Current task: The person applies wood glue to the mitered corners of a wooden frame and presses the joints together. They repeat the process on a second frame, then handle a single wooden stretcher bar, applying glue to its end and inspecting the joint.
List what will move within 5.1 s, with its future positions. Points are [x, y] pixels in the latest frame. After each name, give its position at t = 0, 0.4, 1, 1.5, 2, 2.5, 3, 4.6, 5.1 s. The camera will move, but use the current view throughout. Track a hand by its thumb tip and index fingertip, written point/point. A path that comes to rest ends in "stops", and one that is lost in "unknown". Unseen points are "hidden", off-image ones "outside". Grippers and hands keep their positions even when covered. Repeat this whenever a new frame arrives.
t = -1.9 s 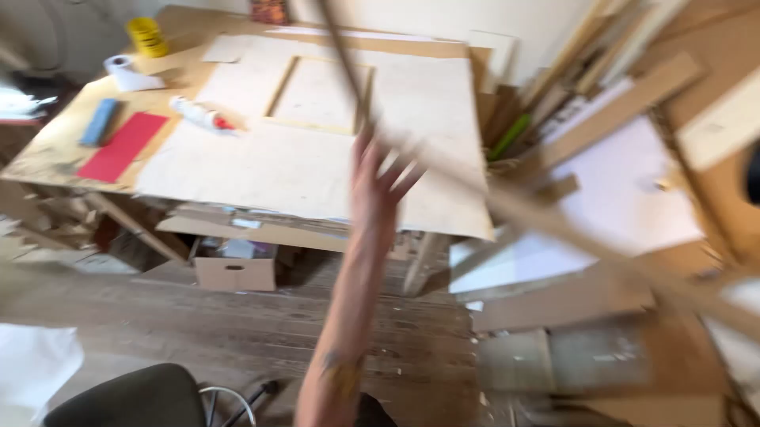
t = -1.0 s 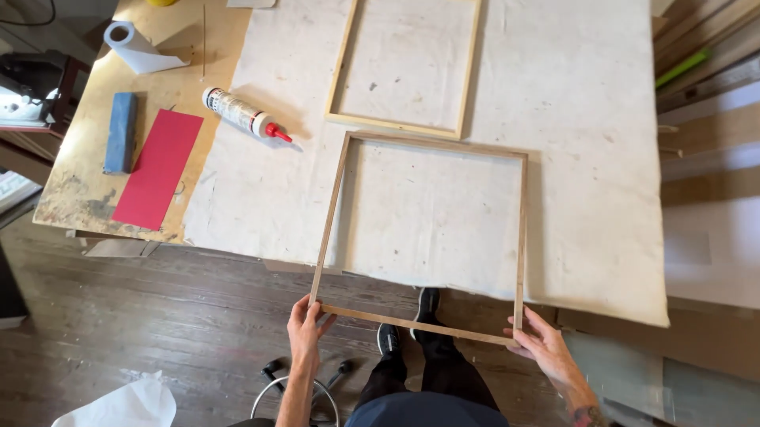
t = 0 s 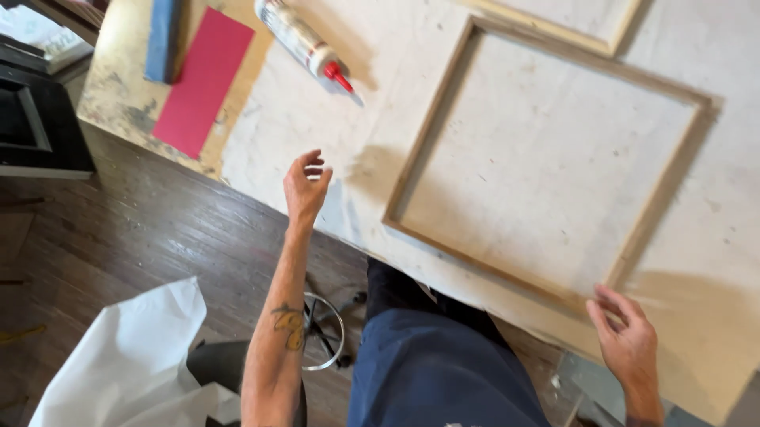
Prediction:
white glue bottle with red nozzle: [302, 42] [299, 42] [397, 146] [481, 250] [450, 252] [455, 292] [436, 250] [525, 91] outside
small red glue cap: [348, 88] [354, 97] hidden hidden hidden [322, 166] stops
left hand: [330, 171]/[319, 153] [335, 48]/[295, 61] [341, 192]/[336, 193] [310, 215]/[307, 221] [335, 188]/[344, 176] [354, 217]/[368, 218] [370, 228]/[364, 221] [424, 114]/[424, 93] [423, 108]/[423, 87]
right hand: [589, 305]/[600, 288] [434, 194]/[439, 185] [373, 143]/[398, 135] [474, 254]/[506, 248] [446, 251]/[473, 247] [455, 299]/[473, 288] [426, 246]/[460, 241] [526, 124]/[541, 83] outside

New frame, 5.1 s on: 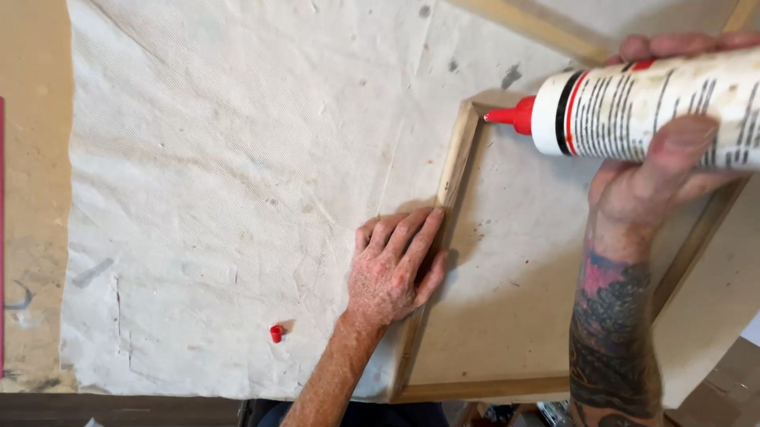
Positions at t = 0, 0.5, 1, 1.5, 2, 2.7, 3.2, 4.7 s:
white glue bottle with red nozzle: [653, 110] [621, 96] [615, 100] [602, 95] [598, 91] [608, 106] [489, 168] [259, 108]
left hand: [445, 252]/[440, 214] [444, 248]/[437, 210] [442, 250]/[436, 212] [439, 249]/[434, 211] [438, 249]/[432, 212] [439, 250]/[433, 212] [386, 313]/[302, 284] [453, 217]/[452, 151]
right hand: [678, 129]/[719, 52] [655, 106]/[688, 33] [646, 122]/[647, 41] [658, 100]/[647, 48] [648, 85]/[656, 43] [666, 100]/[662, 51] [530, 161]/[508, 114] [518, 217]/[539, 152]

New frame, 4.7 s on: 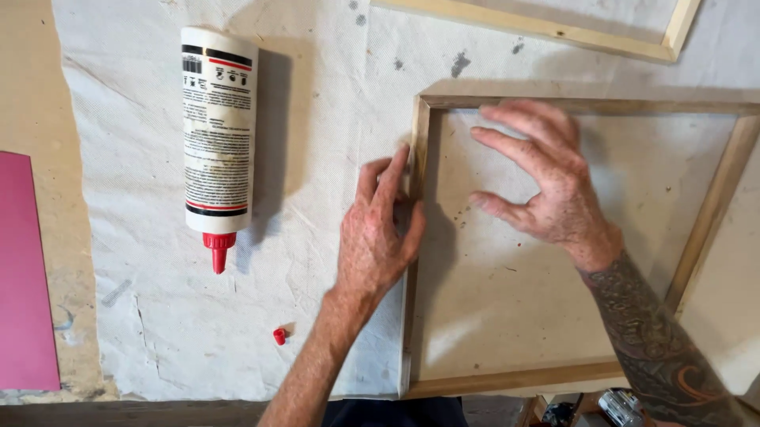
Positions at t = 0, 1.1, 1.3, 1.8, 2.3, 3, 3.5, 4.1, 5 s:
left hand: [418, 208]/[401, 147] [724, 203]/[702, 123] [727, 195]/[698, 119] [696, 175]/[692, 121] [673, 169]/[693, 119] [671, 171]/[694, 119] [689, 162]/[701, 118] [681, 170]/[699, 117] [678, 168]/[703, 117]
right hand: [471, 200]/[481, 135] outside outside outside outside outside [717, 156]/outside [759, 165]/outside outside

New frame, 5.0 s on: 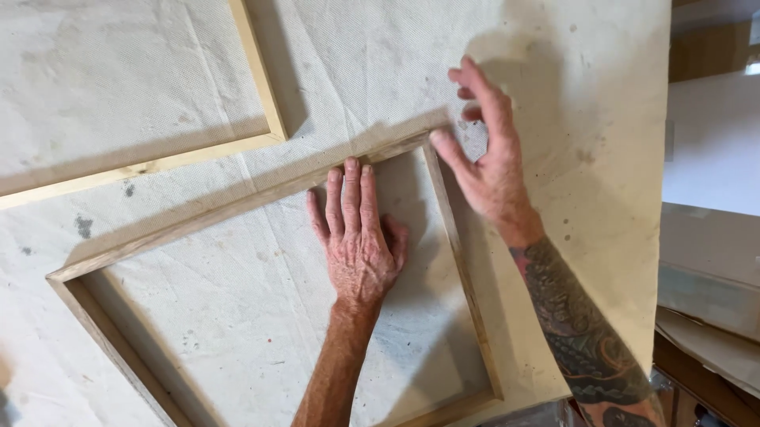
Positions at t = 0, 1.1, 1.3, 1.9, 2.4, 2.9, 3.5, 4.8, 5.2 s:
left hand: [384, 219]/[366, 171] [386, 219]/[367, 166] [386, 221]/[368, 166] [456, 197]/[417, 140] [481, 226]/[465, 196] outside outside outside/[482, 425] outside/[481, 423]
right hand: [434, 130]/[469, 67] [446, 193]/[466, 128] [424, 200]/[445, 130] [485, 307]/[519, 249] [524, 333]/[568, 281] outside/[556, 401] outside [518, 407]/[500, 401] [509, 405]/[496, 403]

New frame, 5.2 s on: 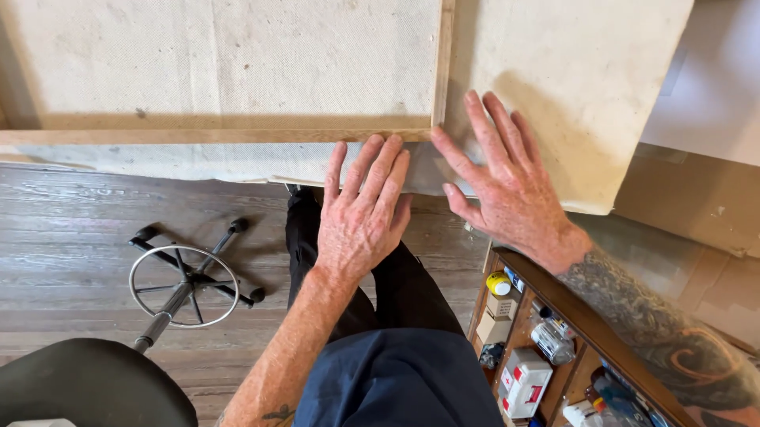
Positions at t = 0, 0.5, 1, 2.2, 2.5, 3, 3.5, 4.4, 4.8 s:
white glue bottle with red nozzle: hidden hidden hidden outside hidden [700, 83] [535, 60] [517, 101] [530, 97]
left hand: [403, 191]/[406, 153] [407, 189]/[408, 144] [406, 186]/[410, 139] outside outside [369, 201]/[373, 146] [368, 179]/[374, 140] stops
right hand: [444, 182]/[435, 130] [445, 182]/[450, 121] [473, 208]/[466, 153] outside outside [594, 144]/[610, 96] [559, 99]/[571, 60] [533, 101]/[574, 71] [541, 98]/[585, 69]

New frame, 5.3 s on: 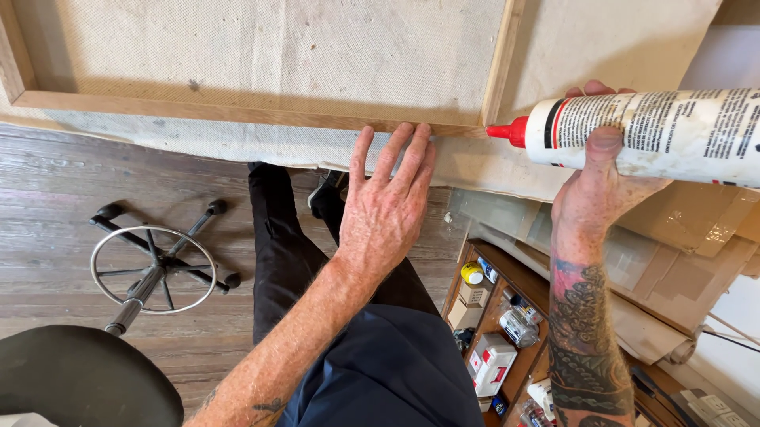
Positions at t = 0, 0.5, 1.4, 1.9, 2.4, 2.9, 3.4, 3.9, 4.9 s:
white glue bottle with red nozzle: [645, 134] [644, 134] [710, 47] [677, 29] [693, 43] stops
right hand: [604, 122]/[632, 101] [588, 120]/[638, 101] [666, 58]/[728, 38] [635, 75]/[698, 22] [492, 192]/[524, 118] [478, 198]/[485, 127] [479, 202]/[503, 131] [467, 200]/[489, 128] [475, 203]/[499, 132]

